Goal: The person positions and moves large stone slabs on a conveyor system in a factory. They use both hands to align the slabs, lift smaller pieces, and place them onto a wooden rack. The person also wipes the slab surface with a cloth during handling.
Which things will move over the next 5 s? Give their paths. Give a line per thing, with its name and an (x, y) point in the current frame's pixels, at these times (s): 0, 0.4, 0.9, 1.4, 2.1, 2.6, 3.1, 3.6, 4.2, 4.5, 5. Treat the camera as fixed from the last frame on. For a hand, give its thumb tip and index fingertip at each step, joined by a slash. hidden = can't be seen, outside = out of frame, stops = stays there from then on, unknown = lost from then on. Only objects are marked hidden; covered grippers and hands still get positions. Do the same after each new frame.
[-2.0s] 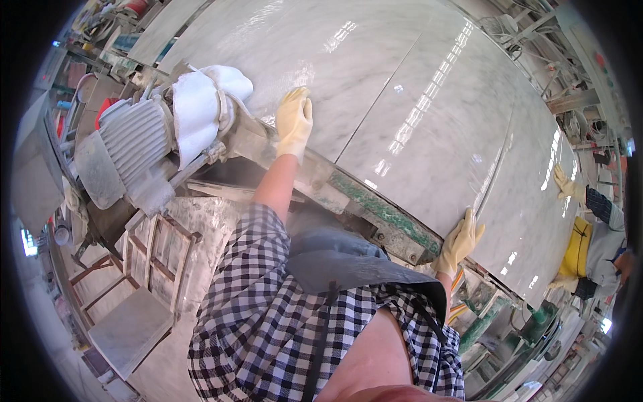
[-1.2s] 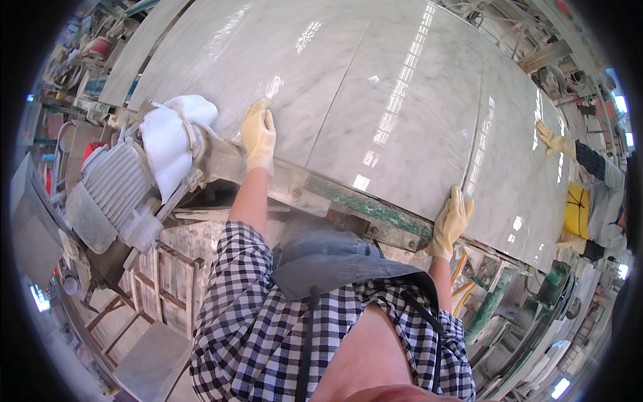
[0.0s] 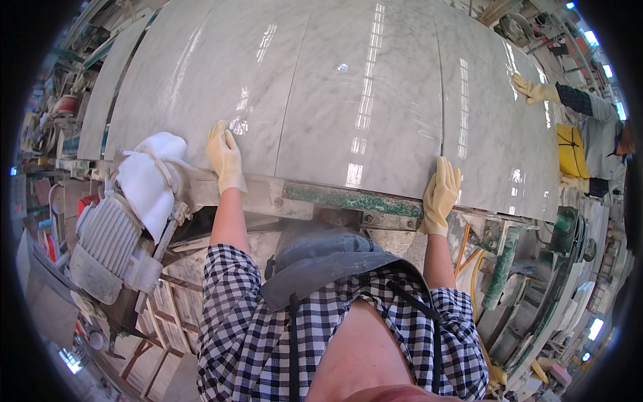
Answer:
left hand: (225, 130)/(223, 122) (219, 128)/(216, 119) (210, 123)/(207, 118) (207, 124)/(202, 119) (247, 109)/(241, 101) (352, 101)/(347, 86) (360, 108)/(354, 91) (314, 111)/(306, 94) (246, 138)/(230, 126) (260, 127)/(244, 116) (270, 129)/(256, 116)
right hand: (439, 173)/(441, 157) (432, 174)/(437, 163) (430, 173)/(437, 161) (428, 173)/(435, 161) (432, 171)/(438, 159) (409, 163)/(426, 151) (404, 172)/(416, 154) (408, 184)/(413, 174) (427, 183)/(430, 179) (446, 158)/(453, 150) (443, 164)/(452, 154)

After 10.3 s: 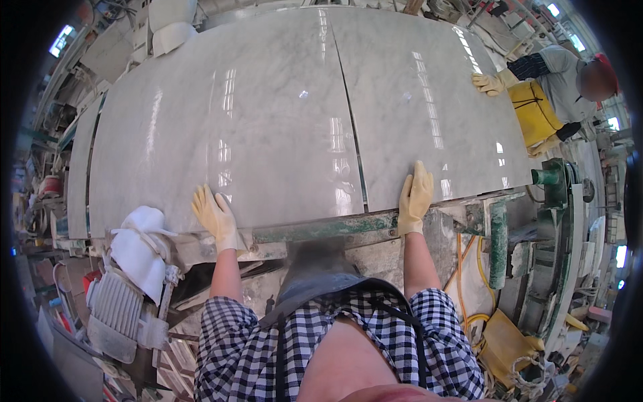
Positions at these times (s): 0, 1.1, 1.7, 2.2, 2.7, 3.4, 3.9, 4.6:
left hand: (216, 193)/(204, 184) (297, 377)/(298, 373) (270, 398)/(274, 393) (221, 382)/(225, 377) (140, 339)/(144, 335) (129, 327)/(133, 325) (76, 252)/(76, 245) (89, 227)/(86, 214)
right hand: (412, 176)/(417, 163) (299, 288)/(298, 280) (273, 322)/(275, 315) (216, 317)/(219, 310) (221, 319)/(230, 319) (129, 272)/(136, 270) (128, 274)/(133, 272) (135, 310)/(137, 310)

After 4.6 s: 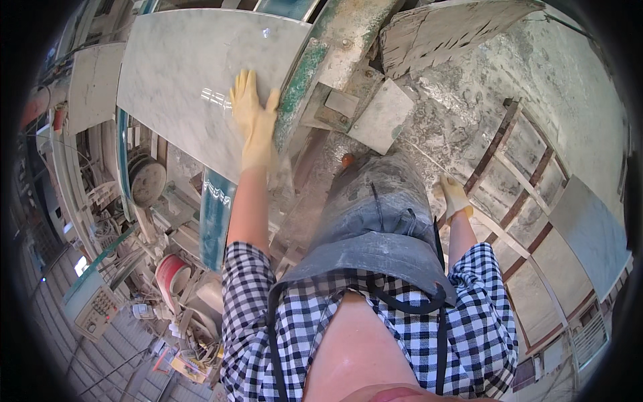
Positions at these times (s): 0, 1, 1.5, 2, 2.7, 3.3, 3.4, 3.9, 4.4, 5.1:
small polished marble slab: (203, 80) (203, 80) (203, 80) (203, 80) (193, 95) (178, 86) (174, 91) (199, 134) (182, 156) (145, 141)
left hand: (276, 90)/(252, 71) outside outside (273, 41)/(253, 26) (184, 136)/(194, 130) (193, 109)/(200, 100) (190, 112)/(197, 105) (176, 171)/(186, 164) (192, 207)/(194, 199) (144, 215)/(148, 188)
right hand: (439, 175)/(435, 181) (427, 153)/(422, 162) (432, 157)/(427, 165) (431, 116)/(427, 126) (249, 136)/(237, 119) (250, 154)/(236, 135) (240, 166)/(223, 149) (204, 177)/(204, 174) (182, 105)/(200, 95) (101, 129)/(132, 97)

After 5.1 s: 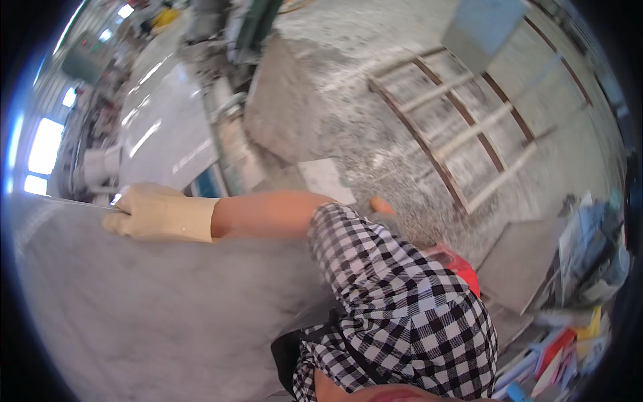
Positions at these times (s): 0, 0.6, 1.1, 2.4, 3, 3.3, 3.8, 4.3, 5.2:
small polished marble slab: (161, 301) outside (356, 36) (448, 24) (448, 18) (449, 19) (450, 17) (454, 23) (478, 11)
left hand: (196, 374)/(196, 360) (285, 102)/(285, 113) (319, 41)/(321, 51) outside outside outside outside outside (407, 13)/(407, 19)
right hand: (112, 219)/(126, 222) outside (442, 37)/(429, 41) (495, 56)/(492, 58) (492, 54)/(492, 57) (490, 53)/(493, 56) (486, 48)/(491, 51) (500, 58)/(498, 60) (488, 76)/(484, 81)

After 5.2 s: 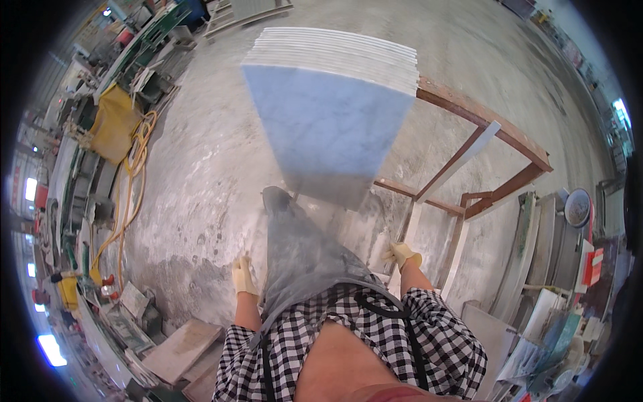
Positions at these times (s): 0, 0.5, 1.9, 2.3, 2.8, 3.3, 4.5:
left hand: (243, 257)/(250, 259) (242, 333)/(239, 327) (280, 398)/(282, 394) outside outside outside outside
right hand: (388, 242)/(383, 249) (354, 232)/(352, 236) (276, 328)/(289, 330) (330, 342)/(336, 335) (343, 381)/(338, 376) (340, 401)/(340, 393) outside

